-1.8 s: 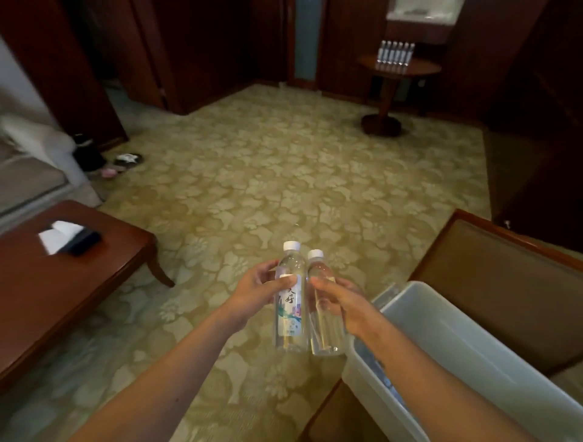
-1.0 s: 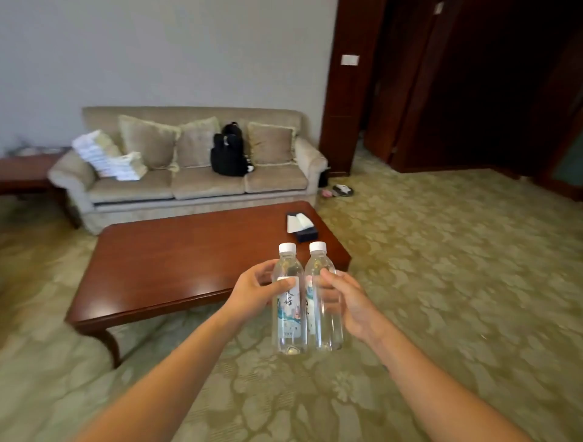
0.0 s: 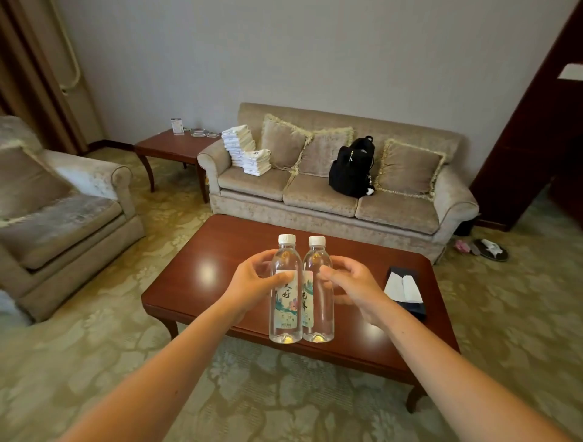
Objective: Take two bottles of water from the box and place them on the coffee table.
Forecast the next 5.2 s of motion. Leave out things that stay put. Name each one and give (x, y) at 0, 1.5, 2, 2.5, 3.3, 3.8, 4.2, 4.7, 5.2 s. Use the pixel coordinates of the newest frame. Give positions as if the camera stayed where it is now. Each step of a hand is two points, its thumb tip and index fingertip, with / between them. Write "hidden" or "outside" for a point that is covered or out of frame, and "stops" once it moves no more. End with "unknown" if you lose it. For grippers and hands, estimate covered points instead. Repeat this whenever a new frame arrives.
clear water bottle with white cap: (286, 291) (330, 269) stops
clear water bottle with white cap: (318, 291) (342, 270) stops
left hand: (291, 275)/(288, 254) (333, 268)/(332, 254) (331, 269)/(330, 257) (332, 275)/(327, 257) (329, 283)/(328, 264) (328, 281)/(328, 265) (330, 283)/(328, 264) (327, 290)/(320, 278) (327, 301)/(320, 287)
right hand: (318, 267)/(319, 260) (341, 268)/(346, 258) (340, 269)/(344, 257) (338, 277)/(345, 265) (336, 281)/(345, 270) (337, 281)/(345, 269) (333, 283)/(345, 267) (333, 295)/(345, 284) (333, 301)/(345, 293)

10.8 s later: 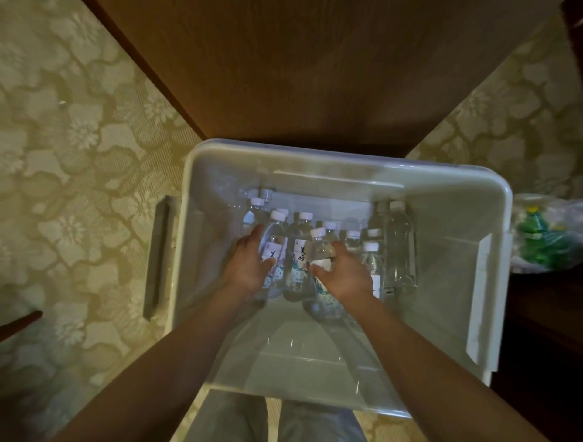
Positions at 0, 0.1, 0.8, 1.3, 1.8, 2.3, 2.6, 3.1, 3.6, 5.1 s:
clear water bottle with white cap: (271, 253) (273, 253) (268, 269) (260, 275) (117, 341) outside outside outside outside outside
clear water bottle with white cap: (322, 272) (321, 272) (317, 282) (304, 284) (164, 339) outside outside outside outside outside
left hand: (272, 259)/(267, 222) (272, 259)/(266, 222) (274, 273)/(264, 257) (264, 285)/(243, 258) (104, 362)/(76, 309) outside outside outside outside outside
right hand: (312, 264)/(329, 244) (309, 266)/(326, 240) (309, 286)/(325, 261) (292, 293)/(314, 255) (156, 356)/(178, 293) outside outside outside outside outside

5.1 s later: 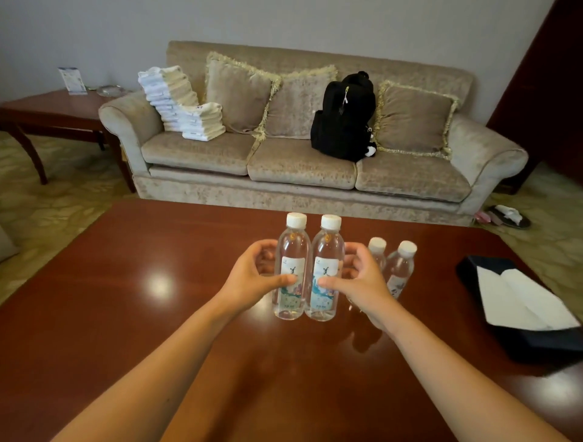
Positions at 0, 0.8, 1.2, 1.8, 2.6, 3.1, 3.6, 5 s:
clear water bottle with white cap: (291, 268) (290, 266) (291, 267) (290, 270) (311, 269) stops
clear water bottle with white cap: (325, 269) (317, 266) (318, 268) (317, 275) (338, 273) (340, 272) stops
left hand: (294, 281)/(281, 248) (293, 279)/(282, 252) (293, 282)/(282, 253) (299, 262)/(295, 237) (320, 263)/(316, 239) (324, 262)/(319, 237) (320, 289)/(305, 245) (306, 351)/(295, 321)
right hand: (319, 282)/(335, 250) (309, 280)/(325, 252) (310, 283)/(328, 254) (317, 256)/(313, 241) (339, 255)/(335, 243) (342, 254)/(338, 234) (339, 284)/(348, 247) (325, 349)/(337, 324)

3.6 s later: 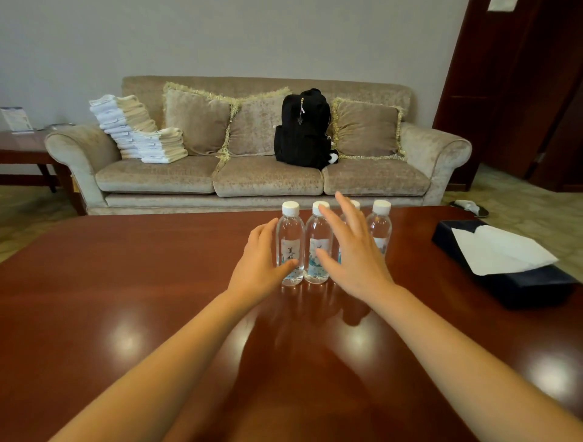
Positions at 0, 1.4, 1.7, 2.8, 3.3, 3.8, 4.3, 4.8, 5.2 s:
left hand: (299, 258)/(276, 215) (292, 333)/(276, 306) (289, 335)/(274, 311) outside/(492, 5) unknown
right hand: (317, 247)/(321, 204) (313, 329)/(323, 303) (317, 331)/(325, 307) unknown

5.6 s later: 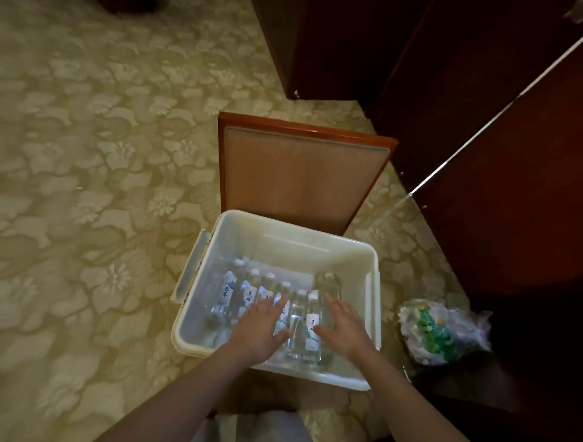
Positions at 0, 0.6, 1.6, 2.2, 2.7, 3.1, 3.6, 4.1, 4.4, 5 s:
clear water bottle with white cap: (312, 326) (312, 326) (311, 318) (291, 304) (286, 304) (283, 302) (283, 302) (279, 297) (281, 299) (273, 294)
clear water bottle with white cap: (330, 289) (330, 289) (330, 289) (330, 289) (324, 289) (324, 298) (326, 295) (312, 303) (310, 301) (298, 309)
left hand: (291, 327)/(284, 292) (302, 321)/(297, 300) (307, 324)/(299, 306) (296, 303)/(293, 298) (289, 302)/(286, 298) (286, 300)/(283, 295) (285, 299)/(281, 296) (283, 296)/(277, 292) (286, 293)/(276, 293) (272, 291)/(269, 291)
right hand: (313, 323)/(327, 290) (313, 303)/(311, 285) (306, 291)/(303, 288) (318, 289)/(313, 283) (317, 290)/(322, 279) (322, 286)/(324, 286) (312, 289)/(321, 277) (311, 285)/(323, 294) (311, 285)/(323, 291) (302, 293)/(304, 292)

